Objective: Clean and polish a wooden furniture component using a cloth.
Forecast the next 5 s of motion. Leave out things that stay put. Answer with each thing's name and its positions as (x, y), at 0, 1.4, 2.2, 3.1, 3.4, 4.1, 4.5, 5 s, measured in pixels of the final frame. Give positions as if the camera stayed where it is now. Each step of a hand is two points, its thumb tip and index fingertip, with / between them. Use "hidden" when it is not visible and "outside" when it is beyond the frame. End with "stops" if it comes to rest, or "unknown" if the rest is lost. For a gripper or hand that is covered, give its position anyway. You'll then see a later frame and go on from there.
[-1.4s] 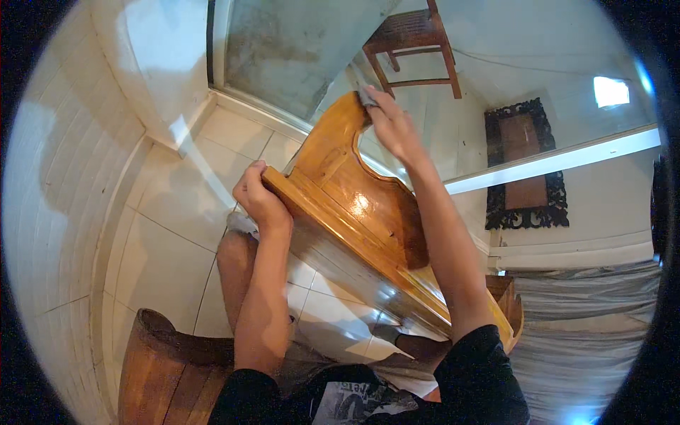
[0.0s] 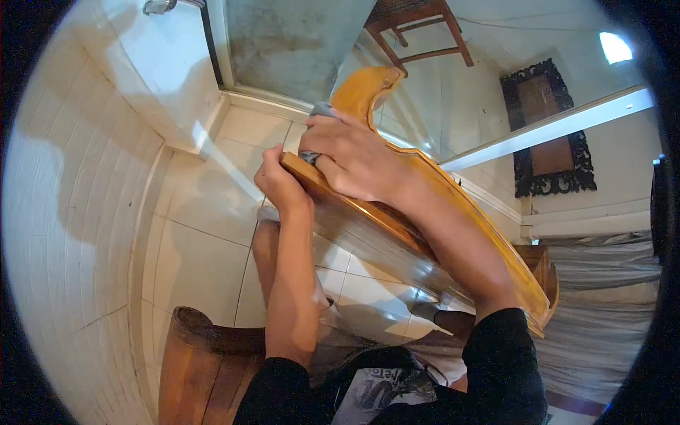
gray polishing cloth: (317, 119) (396, 64) (336, 117) (325, 146) (336, 108) (313, 165) (329, 150) (324, 145)
long glossy honey-colored wooden table: (414, 218) (358, 175) (354, 178) (359, 189) (352, 175) (357, 168) (357, 184) (351, 171)
left hand: (269, 145)/(283, 158) (391, 69)/(390, 67) (315, 129)/(345, 103) (298, 166)/(329, 148) (318, 129)/(340, 93) (287, 187)/(313, 172) (298, 175)/(330, 155) (304, 170)/(328, 141)
right hand: (327, 157)/(314, 150) (392, 63)/(393, 73) (378, 67)/(385, 76) stops

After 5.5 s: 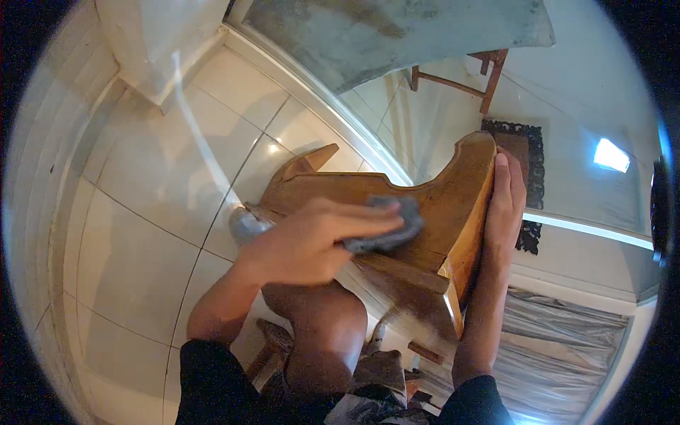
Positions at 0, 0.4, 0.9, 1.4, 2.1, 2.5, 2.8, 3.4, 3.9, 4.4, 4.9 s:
gray polishing cloth: (387, 224) (379, 249) (317, 211) (317, 222) (265, 197) (279, 169) (302, 152) (314, 149) (329, 150) (299, 171) (303, 164)
long glossy honey-colored wooden table: (409, 244) (402, 222) (393, 229) (396, 231) (390, 235) (385, 232) (389, 228) (386, 227) (382, 232) (382, 230) (391, 229)
left hand: (337, 239)/(398, 216) (356, 267)/(390, 249) (309, 223)/(327, 211) (301, 224)/(311, 223) (261, 193)/(256, 201) (285, 171)/(284, 173) (304, 154)/(302, 160) (315, 155)/(311, 152) (321, 167)/(330, 159) (297, 179)/(300, 175) (312, 170)/(303, 174)
right hand: (504, 156)/(495, 148) (506, 155)/(493, 148) (506, 157)/(493, 149) (505, 156)/(492, 146) (508, 155)/(493, 149) (506, 156)/(492, 145) (507, 155)/(494, 146) (511, 161)/(494, 145) (512, 170)/(492, 152) (511, 160)/(493, 146) (506, 158)/(494, 147)

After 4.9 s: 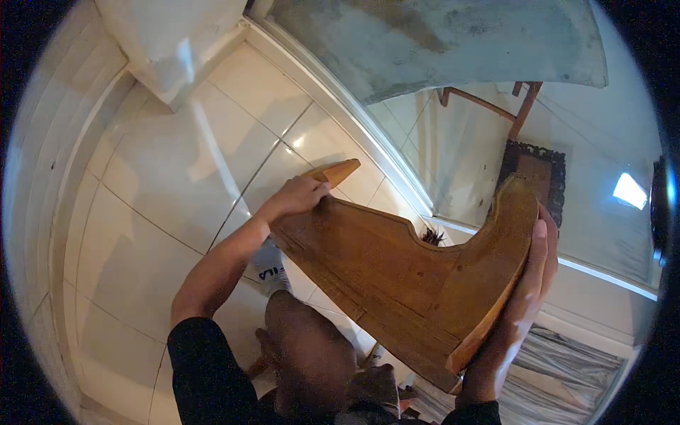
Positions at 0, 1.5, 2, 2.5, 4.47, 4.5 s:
gray polishing cloth: (321, 181) (315, 194) hidden hidden (390, 288) (403, 293)
long glossy honey-colored wooden table: (409, 282) (409, 277) (388, 278) (368, 287) (341, 280) (342, 277)
left hand: (329, 189)/(320, 190) (322, 195)/(312, 201) (342, 215)/(331, 215) (310, 202)/(302, 206) (427, 270)/(370, 282) (439, 273)/(380, 290)
right hand: (548, 224)/(534, 201) (548, 215)/(535, 197) (541, 221)/(534, 200) (527, 222)/(538, 202) (509, 210)/(525, 205) (508, 208)/(524, 203)

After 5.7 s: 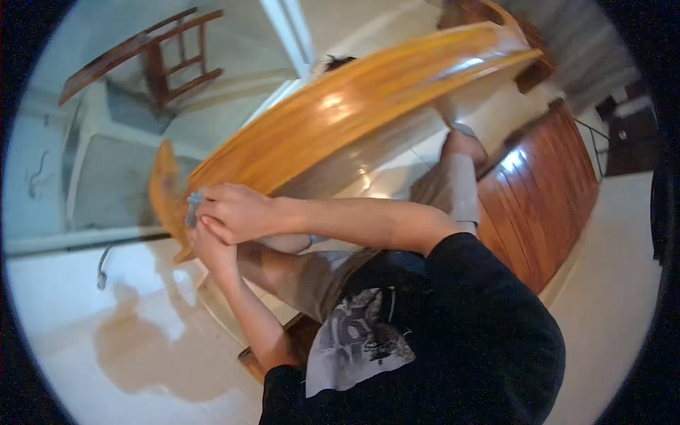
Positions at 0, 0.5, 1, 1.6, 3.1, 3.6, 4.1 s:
gray polishing cloth: (194, 208) (312, 129) (417, 89) (485, 94) (520, 77) (525, 94) (529, 112)
long glossy honey-colored wooden table: (345, 117) (345, 117) (345, 117) (345, 117) (358, 127) (365, 152) (354, 163)
left hand: (224, 210)/(206, 206) (315, 142)/(307, 144) (413, 99)/(409, 97) (270, 161)/(242, 149) (188, 268)/(190, 271) (193, 267)/(186, 260) (240, 310)/(234, 317)
right hand: (210, 224)/(208, 216) (343, 164)/(329, 136) (396, 139)/(432, 91) (471, 86)/(478, 80) (527, 62)/(519, 59) (526, 62)/(520, 60) (532, 93)/(528, 91)

